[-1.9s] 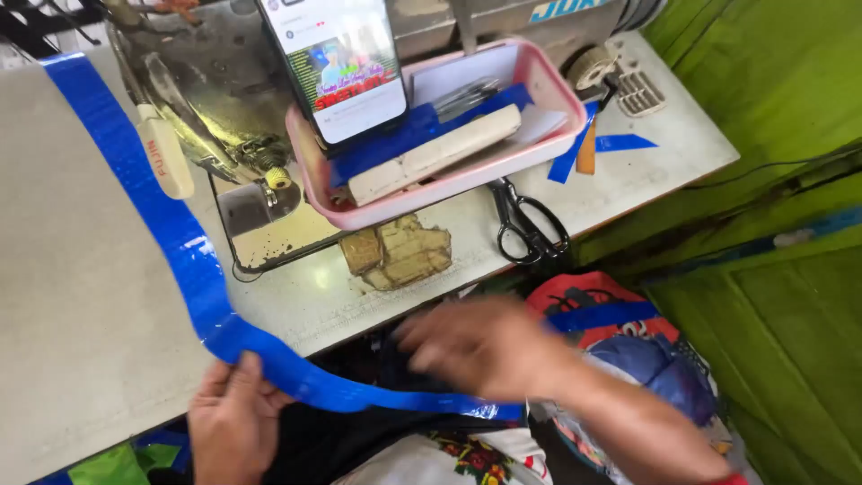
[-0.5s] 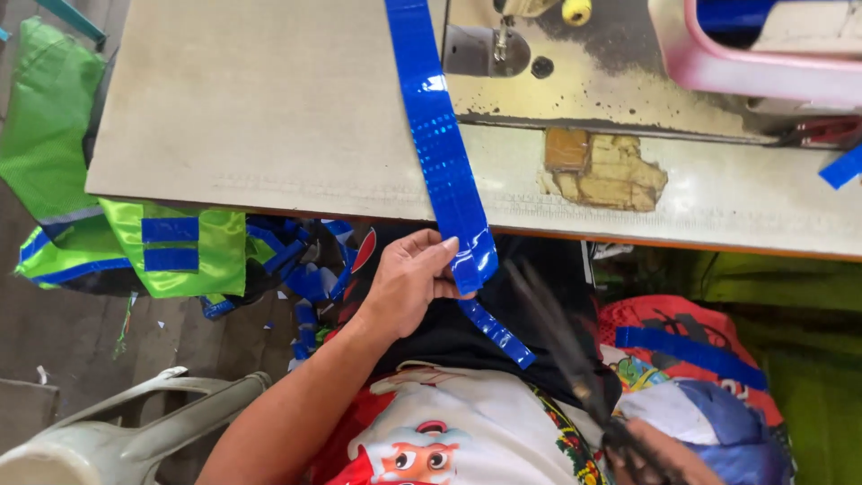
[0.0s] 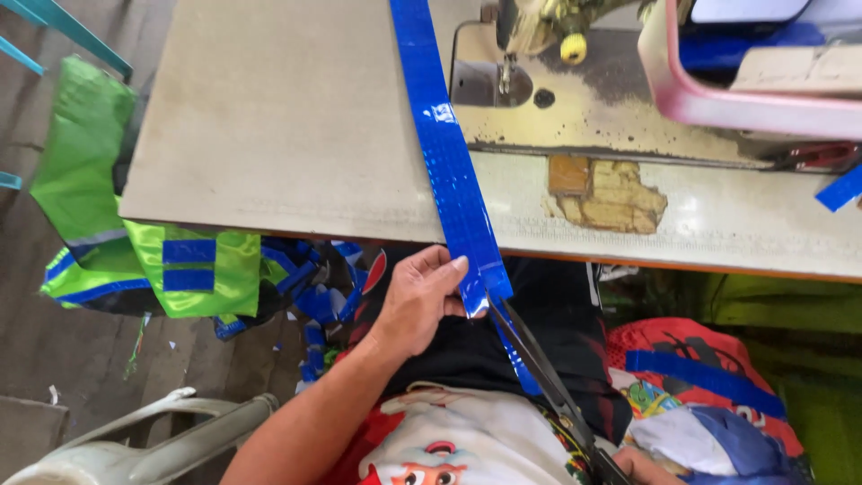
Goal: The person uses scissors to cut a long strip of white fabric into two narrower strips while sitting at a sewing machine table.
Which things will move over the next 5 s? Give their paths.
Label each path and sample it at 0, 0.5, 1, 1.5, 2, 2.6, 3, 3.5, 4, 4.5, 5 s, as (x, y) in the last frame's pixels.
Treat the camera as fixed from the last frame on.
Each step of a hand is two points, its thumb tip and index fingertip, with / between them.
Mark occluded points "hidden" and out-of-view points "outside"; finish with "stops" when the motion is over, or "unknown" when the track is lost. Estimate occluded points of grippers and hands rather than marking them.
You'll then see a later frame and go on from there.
long blue and white fabric strip: (442, 148) (377, 108) (450, 147) (438, 122) outside (396, 64) (418, 159) (434, 158) (473, 176) (492, 168) (499, 177)
large black scissors: (624, 356) (653, 289) (686, 192) (690, 197) (690, 197) (690, 197) (685, 169) (708, 205) (596, 417) (577, 385) (570, 394)
left hand: (468, 258)/(471, 269) (354, 245)/(390, 237) (512, 333)/(488, 337) (407, 88)/(468, 105) outside (428, 191)/(439, 190) (433, 272)/(436, 270) (444, 279)/(463, 282) (491, 291)/(494, 290) (509, 269)/(507, 264) (521, 277)/(518, 277)

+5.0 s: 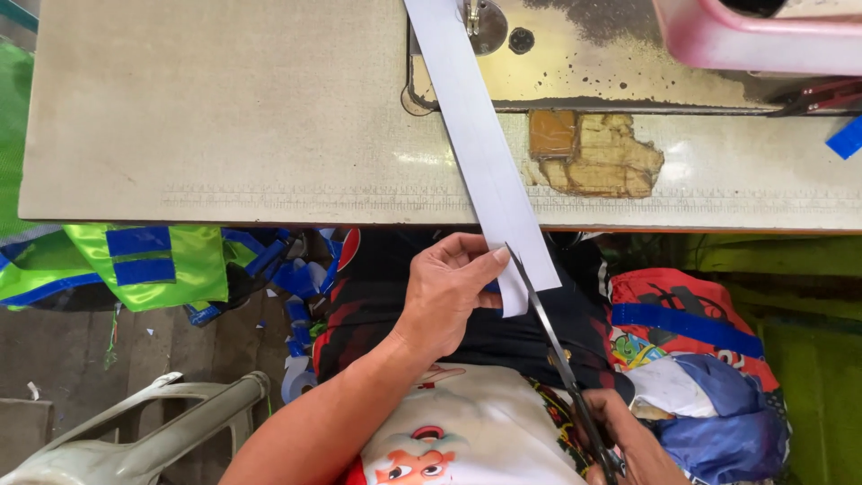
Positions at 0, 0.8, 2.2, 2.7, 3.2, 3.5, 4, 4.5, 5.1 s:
large black scissors: (562, 361) (548, 334) (549, 338) (550, 337) (546, 332) stops
left hand: (506, 251)/(503, 250) (513, 261)/(510, 267) (508, 258)/(502, 270) (513, 268)/(507, 279) (515, 278)/(507, 294) (501, 244)/(483, 280) (506, 264)/(487, 299) (505, 266)/(491, 299) (512, 288)/(490, 321)
right hand: (587, 459)/(574, 414) (570, 412)/(548, 399) (562, 420)/(555, 411) (567, 429)/(556, 414) (557, 419)/(550, 410) (557, 419)/(551, 412) (556, 425)/(547, 414) (551, 419)/(545, 414) (547, 413)/(543, 414)

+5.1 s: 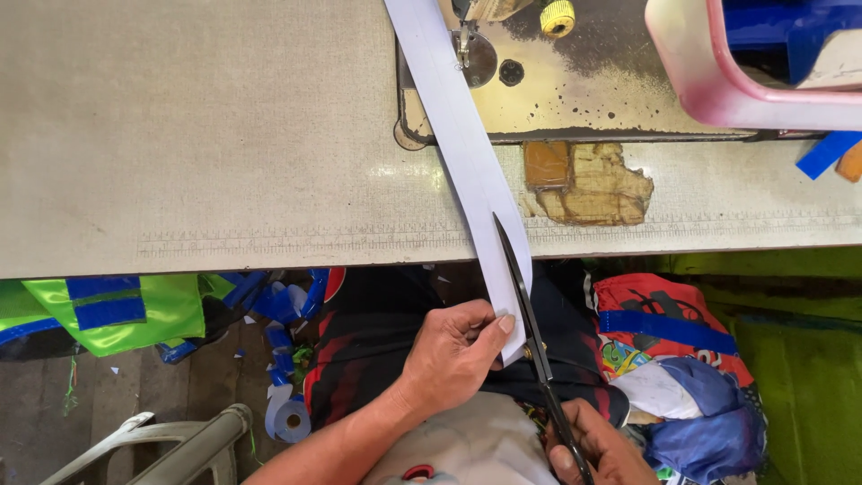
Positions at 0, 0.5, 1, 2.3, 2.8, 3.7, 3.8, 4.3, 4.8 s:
large black scissors: (537, 353) (535, 348) (535, 349) (529, 349) (527, 351) (529, 350) (529, 347) (525, 337) (523, 338)
left hand: (511, 318)/(491, 353) (498, 292)/(475, 333) (504, 306)/(478, 346) (496, 298)/(473, 341) (495, 300)/(469, 344) (498, 320)/(472, 362) (501, 326)/(470, 366) (505, 343)/(476, 381) (485, 289)/(480, 308)
right hand: (550, 438)/(544, 437) (549, 434)/(542, 432) (551, 439)/(548, 441) (542, 437)/(536, 438) (540, 437)/(537, 442) (542, 440)/(540, 441) (543, 435)/(538, 436) (541, 426)/(532, 422) (532, 423)/(535, 425)

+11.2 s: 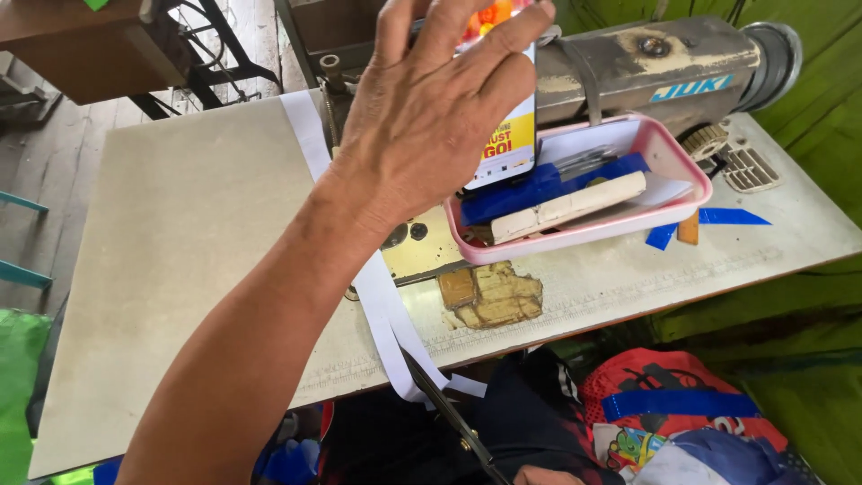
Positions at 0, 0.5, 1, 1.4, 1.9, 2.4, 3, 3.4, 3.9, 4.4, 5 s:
long blue and white fabric strip: (376, 283) (376, 283) (376, 283) (354, 288) (350, 293) (375, 305) (380, 309) (382, 305) stops
large black scissors: hidden hidden (502, 436) (500, 448) (517, 454) (538, 463) (532, 458) (534, 463) (535, 465) (530, 455) (537, 464)
left hand: (473, 67)/(507, 74) (489, 90)/(511, 96) (384, 364)/(376, 344) (409, 347)/(392, 316) (433, 385)/(424, 379) (450, 387)/(457, 392) (464, 393)/(466, 412) (466, 395)/(468, 414) (466, 396)/(469, 416) (471, 405)/(473, 424) (469, 409)/(470, 431)

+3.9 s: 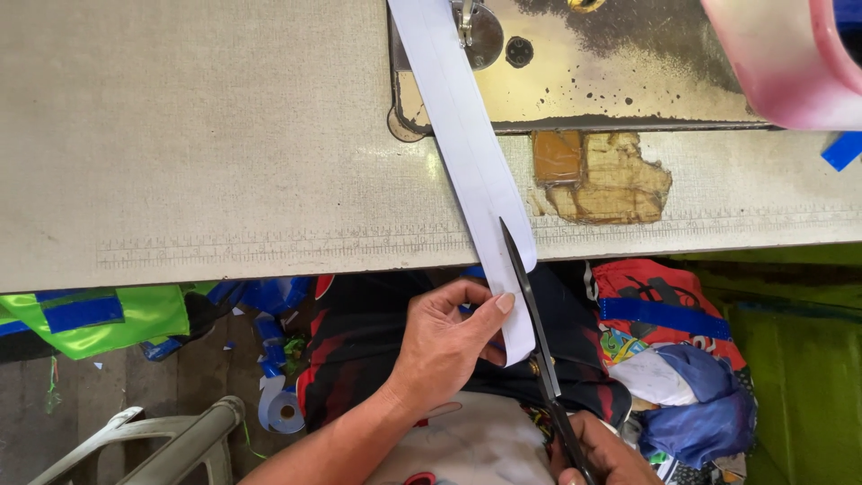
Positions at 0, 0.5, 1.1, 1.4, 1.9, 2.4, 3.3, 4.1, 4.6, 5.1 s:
long blue and white fabric strip: (471, 159) (473, 154) (467, 152) (465, 144) (464, 143) (458, 133) (452, 128) (448, 120) stops
large black scissors: (544, 366) (543, 357) (543, 364) (537, 346) (539, 348) (539, 348) (530, 334) (526, 339) (524, 331) (523, 329)
left hand: (510, 296)/(504, 318) (512, 307)/(506, 327) (507, 311)/(500, 333) (510, 316)/(502, 338) (510, 318)/(501, 340) (509, 325)/(499, 345) (497, 331)/(501, 339) (494, 313)/(465, 354) (498, 331)/(474, 372) (500, 339)/(475, 378)
right hand: (556, 455)/(553, 458) (552, 446)/(554, 451) (559, 461)/(559, 449) (556, 447)/(556, 439) (553, 439)/(555, 440) (555, 435)/(553, 435) (542, 432)/(543, 433) (536, 438)/(539, 439) (539, 428)/(531, 431) (542, 424)/(535, 428)

